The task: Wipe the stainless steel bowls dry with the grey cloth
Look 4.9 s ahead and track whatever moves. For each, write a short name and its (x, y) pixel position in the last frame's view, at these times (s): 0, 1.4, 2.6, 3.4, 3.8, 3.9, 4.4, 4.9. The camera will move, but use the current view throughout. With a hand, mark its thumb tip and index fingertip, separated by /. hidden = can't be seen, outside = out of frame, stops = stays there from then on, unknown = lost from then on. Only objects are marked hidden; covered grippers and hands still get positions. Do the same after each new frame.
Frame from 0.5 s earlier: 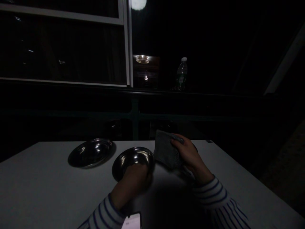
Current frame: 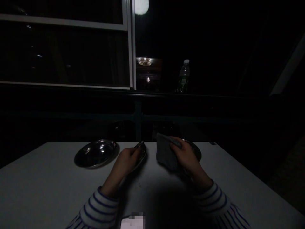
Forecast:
stainless steel bowl: (137, 159) (135, 159) (138, 157) (139, 157) (140, 156) (140, 155) (141, 153) (142, 157)
grey cloth: (167, 152) (145, 149) (147, 149) (147, 150) (149, 150) (149, 148) (150, 149) (151, 150)
left hand: (143, 148)/(143, 157) (134, 140)/(139, 141) (137, 142)/(140, 146) (136, 143)/(137, 156) (138, 144)/(140, 151) (137, 143)/(137, 152) (136, 144)/(139, 148) (136, 143)/(137, 157)
right hand: (170, 143)/(166, 138) (137, 162)/(132, 150) (140, 165)/(134, 153) (141, 162)/(138, 151) (143, 161)/(139, 150) (140, 167)/(135, 154) (138, 170)/(135, 157) (141, 166)/(138, 153)

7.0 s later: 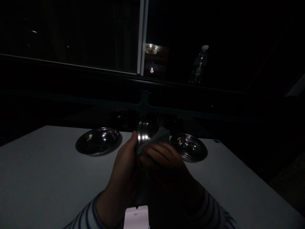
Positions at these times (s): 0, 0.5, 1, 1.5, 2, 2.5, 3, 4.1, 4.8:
stainless steel bowl: (151, 137) (151, 138) (152, 140) (156, 144) (158, 146) (160, 147) (159, 153) (160, 152) (150, 144)
grey cloth: (155, 141) (160, 141) (158, 143) (162, 144) (165, 142) (166, 142) (169, 141) (170, 139) (160, 144)
right hand: (147, 169)/(140, 159) (149, 163)/(144, 150) (150, 165)/(147, 150) (155, 162)/(151, 148) (154, 165)/(151, 152) (155, 167)/(150, 156) (156, 163)/(151, 152) (160, 155)/(155, 144) (150, 169)/(146, 155)

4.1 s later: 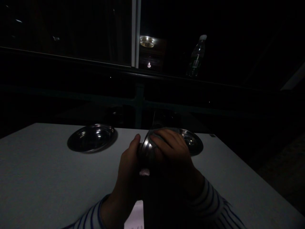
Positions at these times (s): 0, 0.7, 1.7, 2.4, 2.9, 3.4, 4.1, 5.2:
stainless steel bowl: (153, 148) (143, 139) (147, 137) (151, 142) (152, 145) (153, 148) (146, 140) hidden
grey cloth: (164, 134) (154, 140) (156, 138) (160, 136) (163, 134) (163, 133) (154, 137) (153, 138)
left hand: (148, 149)/(140, 142) (130, 135)/(138, 142) (132, 131)/(141, 143) (138, 134)/(142, 152) unknown
right hand: (153, 151)/(149, 140) (144, 165)/(139, 151) (145, 163)/(141, 150) (146, 162)/(141, 154) (153, 150)/(148, 143) (154, 148)/(148, 140) (142, 165)/(136, 156) (144, 167)/(138, 158)

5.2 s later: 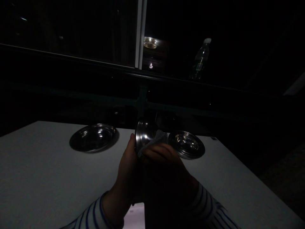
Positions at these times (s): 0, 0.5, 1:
right hand: (146, 169)/(140, 160) (149, 164)/(144, 154) (151, 160)/(147, 151)

